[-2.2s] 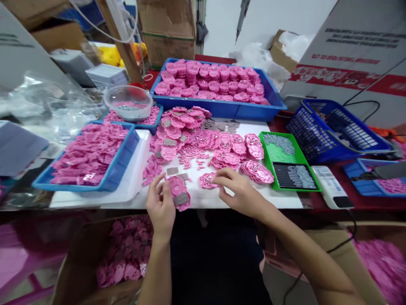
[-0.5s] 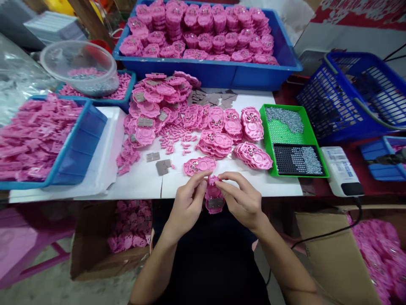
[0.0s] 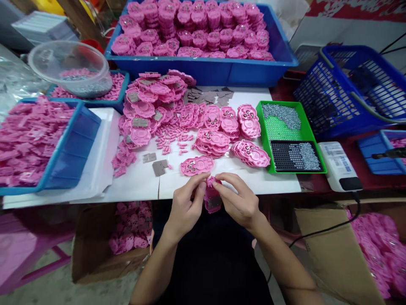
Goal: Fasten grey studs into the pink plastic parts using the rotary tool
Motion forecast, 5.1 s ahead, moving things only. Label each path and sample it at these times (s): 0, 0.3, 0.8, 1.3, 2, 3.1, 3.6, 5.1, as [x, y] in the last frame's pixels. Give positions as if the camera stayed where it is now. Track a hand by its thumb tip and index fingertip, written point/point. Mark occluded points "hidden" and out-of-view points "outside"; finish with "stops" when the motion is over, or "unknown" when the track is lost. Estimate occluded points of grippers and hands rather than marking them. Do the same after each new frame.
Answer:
pink plastic toy shell with grey insert: [213, 196] [212, 189] [215, 196] [220, 201] [219, 204] [215, 206] [211, 208] [215, 206]
small pink plastic peg: [213, 180] [213, 182] [217, 189] hidden hidden hidden hidden hidden
left hand: [205, 184]/[210, 174] [210, 189]/[212, 179] [209, 197]/[214, 189] [211, 207]/[215, 194] [211, 203]/[219, 200] [208, 204]/[216, 202] [210, 209]/[210, 205] [207, 204]/[215, 200]
right hand: [221, 190]/[211, 183] [218, 193]/[211, 188] [219, 200]/[215, 196] [220, 204]/[217, 191] [220, 205]/[216, 199] [213, 208]/[207, 202] [209, 212]/[204, 208] [217, 209]/[213, 198]

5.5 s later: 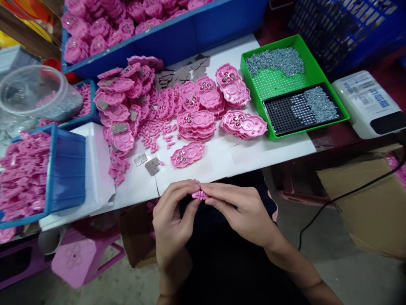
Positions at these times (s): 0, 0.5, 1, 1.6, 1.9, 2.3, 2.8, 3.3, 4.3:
pink plastic toy shell with grey insert: [200, 196] [200, 194] [201, 191] [208, 187] [208, 190] [206, 193] [204, 202] [208, 197] [212, 204]
left hand: [197, 195]/[199, 188] [197, 192]/[202, 187] [198, 190]/[200, 185] [202, 188]/[202, 180] [198, 190]/[203, 185] [194, 192]/[199, 190] [201, 198]/[200, 195] [204, 197]/[203, 190] [208, 203]/[207, 196]
right hand: [207, 200]/[196, 188] [211, 195]/[198, 190] [206, 195]/[200, 189] [210, 190]/[204, 182] [203, 195]/[202, 187] [203, 196]/[198, 191] [203, 203]/[198, 200] [205, 201]/[203, 194] [209, 204]/[203, 200]

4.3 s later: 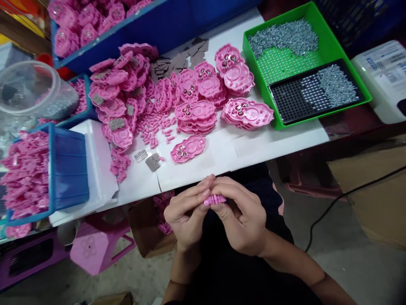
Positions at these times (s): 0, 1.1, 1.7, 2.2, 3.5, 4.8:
pink plastic toy shell with grey insert: [215, 200] [202, 188] [208, 187] [206, 188] [252, 159] [260, 148]
left hand: [212, 199]/[209, 193] [201, 188]/[196, 178] [206, 187]/[209, 182] [204, 188]/[206, 186] [252, 161]/[259, 150] [257, 152]/[264, 143]
right hand: [212, 201]/[205, 197] [209, 192]/[198, 182] [222, 188]/[208, 188] [215, 190]/[208, 190] unknown

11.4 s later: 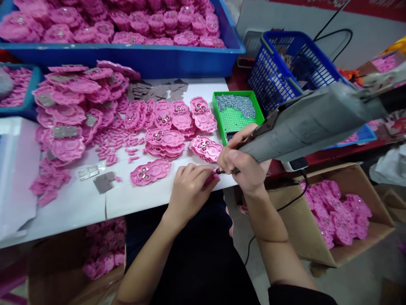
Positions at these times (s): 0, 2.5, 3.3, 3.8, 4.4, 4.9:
pink plastic toy shell with grey insert: [210, 179] [198, 178] [195, 180] [202, 176] [205, 179] [205, 178]
grey electric rotary screwdriver: [298, 127] hidden hidden [316, 144] [287, 134] [282, 134]
left hand: [217, 177]/[215, 172] [219, 193]/[226, 187] [222, 195]/[224, 183] [208, 182]/[206, 167] [208, 181]/[208, 171] [207, 182]/[209, 172]

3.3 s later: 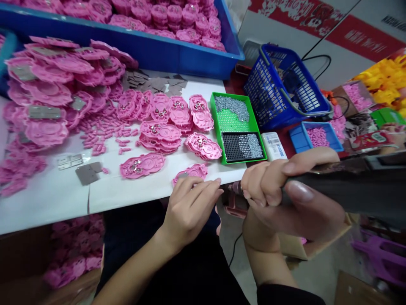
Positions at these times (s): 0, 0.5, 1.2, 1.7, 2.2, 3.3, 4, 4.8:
pink plastic toy shell with grey insert: [191, 175] [196, 172] [199, 175] [199, 175] [200, 175] [198, 177] [196, 176] [190, 180]
grey electric rotary screwdriver: [343, 186] [308, 144] [284, 135] [280, 134] [272, 134] hidden [367, 144] [297, 155]
left hand: [216, 191]/[220, 179] [202, 179]/[201, 164] [201, 178]/[202, 168] [201, 178]/[203, 169] [202, 180]/[203, 171] [201, 180]/[202, 173] [192, 182]/[197, 175] [204, 190]/[199, 191]
right hand: [285, 187]/[298, 189] [246, 144]/[253, 146] [221, 142]/[234, 140] [216, 142]/[229, 142] [209, 148]/[223, 145] unknown

